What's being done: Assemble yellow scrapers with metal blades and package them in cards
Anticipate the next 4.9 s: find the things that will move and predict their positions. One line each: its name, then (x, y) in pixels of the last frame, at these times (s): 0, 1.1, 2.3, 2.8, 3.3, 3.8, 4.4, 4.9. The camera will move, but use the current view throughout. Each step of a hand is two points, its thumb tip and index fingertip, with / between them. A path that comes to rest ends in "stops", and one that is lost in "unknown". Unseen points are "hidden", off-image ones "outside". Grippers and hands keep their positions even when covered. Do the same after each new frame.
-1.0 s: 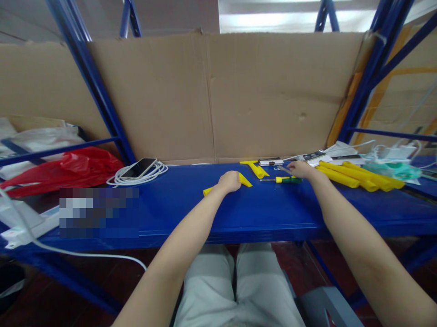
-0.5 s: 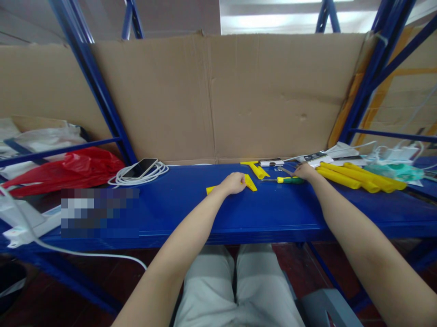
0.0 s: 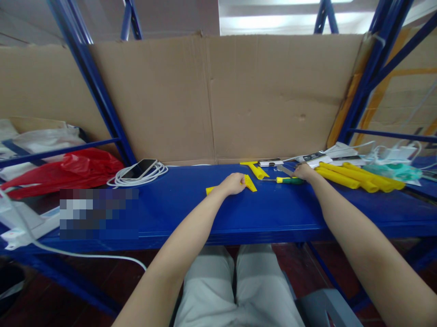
metal scraper blade: hidden (267, 157) (251, 173) (254, 171) (255, 173) (259, 177) (261, 176) (253, 175)
left hand: (243, 184)/(243, 185) (242, 184)/(243, 184) (243, 179)/(249, 171) (246, 178)/(252, 173) (245, 179)/(253, 173) (249, 181)/(257, 176) (251, 180)/(259, 175) (245, 180)/(251, 174)

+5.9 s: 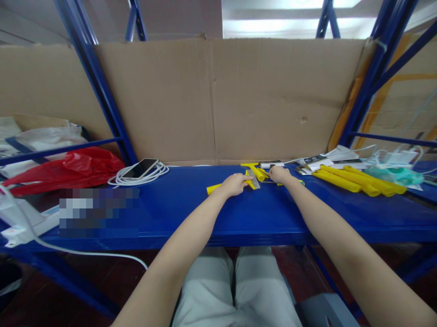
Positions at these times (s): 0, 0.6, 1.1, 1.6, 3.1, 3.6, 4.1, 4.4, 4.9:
metal scraper blade: (254, 180) (254, 179) (254, 180) (255, 179) (258, 182) (258, 181) (258, 178) (259, 182) (262, 185)
yellow scraper clamp plate: hidden (268, 169) (273, 162) (265, 169) (252, 176) (253, 176) (254, 178) (255, 182) (258, 185)
left hand: (247, 183)/(252, 177) (247, 183)/(253, 177) (247, 183)/(253, 175) (247, 184)/(249, 169) (248, 183)/(248, 167) (247, 181)/(251, 168) (247, 181)/(251, 174) (249, 184)/(255, 176) (251, 188)/(258, 182)
right hand: (270, 174)/(270, 177) (275, 170)/(272, 171) (277, 154)/(275, 156) (263, 169)/(260, 166) (249, 175)/(258, 178) (251, 174)/(258, 171) (278, 167)/(272, 167) (284, 177)/(278, 175) (281, 174)/(275, 173)

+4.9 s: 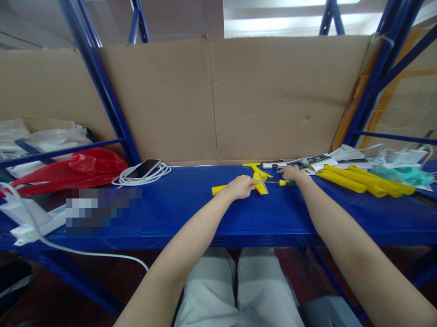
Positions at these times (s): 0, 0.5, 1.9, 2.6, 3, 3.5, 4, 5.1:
yellow scraper handle: (238, 188) (237, 188) (238, 187) (235, 183) (232, 183) (231, 182) (232, 174) (234, 187)
metal scraper blade: (264, 185) (264, 186) (265, 185) (262, 176) hidden hidden hidden (249, 165)
yellow scraper clamp plate: (260, 185) (260, 185) (261, 184) (255, 175) (252, 172) (251, 171) (245, 163) (247, 168)
left hand: (254, 188)/(260, 182) (254, 188)/(260, 183) (253, 185)/(259, 181) (249, 179)/(254, 174) (248, 178)/(250, 169) (242, 180)/(247, 165) (240, 174)/(244, 160) (246, 184)/(246, 178)
right hand: (283, 174)/(278, 173) (281, 177)/(282, 174) (259, 174)/(255, 176) (258, 168)/(257, 164) (251, 175)/(253, 175) (252, 175)/(253, 175) (276, 167)/(272, 168) (283, 175)/(281, 176)

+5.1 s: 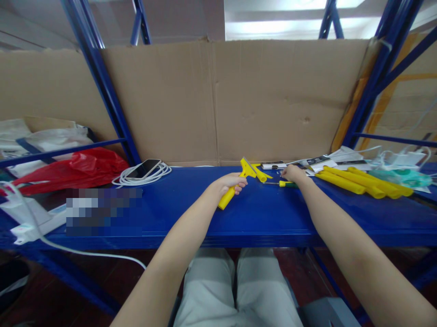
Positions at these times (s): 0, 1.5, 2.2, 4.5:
yellow scraper handle: (234, 187) (234, 185) (233, 184) (220, 186)
yellow scraper clamp plate: (247, 169) (245, 165) (246, 163) (229, 171)
green and yellow screwdriver: (285, 184) (285, 184) hidden (255, 177)
left hand: (246, 185)/(246, 179) (249, 182)/(246, 175) (249, 181)/(247, 174) (229, 183)/(231, 179)
right hand: (283, 176)/(281, 177) (256, 167)/(257, 170) (254, 168)/(254, 162) (260, 181)/(260, 178)

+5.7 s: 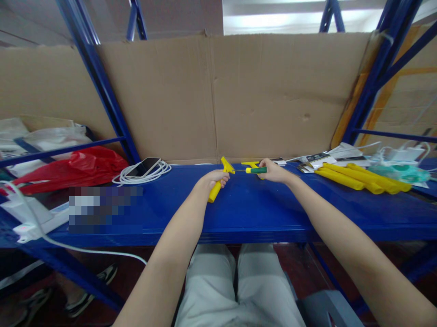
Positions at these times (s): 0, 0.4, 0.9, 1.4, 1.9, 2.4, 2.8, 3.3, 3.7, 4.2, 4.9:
right hand: (260, 174)/(258, 167) (260, 158)/(262, 159) (257, 160)/(262, 163) (257, 162)/(262, 162) (255, 164)/(262, 158) (257, 162)/(263, 158) (256, 164)/(262, 160) (256, 166)/(262, 159) (256, 160)/(262, 159) (256, 161)/(263, 160) (254, 165)/(261, 162)

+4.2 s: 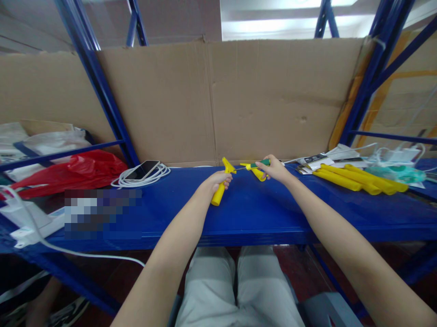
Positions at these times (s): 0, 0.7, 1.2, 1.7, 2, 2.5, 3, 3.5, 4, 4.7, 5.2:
right hand: (254, 163)/(261, 162) (253, 167)/(259, 164) (255, 161)/(260, 165) (256, 161)/(258, 167) (253, 165)/(256, 167) (254, 162)/(256, 169) (256, 162)/(258, 167) (256, 161)/(259, 166) (256, 161)/(258, 168) (254, 165)/(257, 169) (258, 159)/(261, 170)

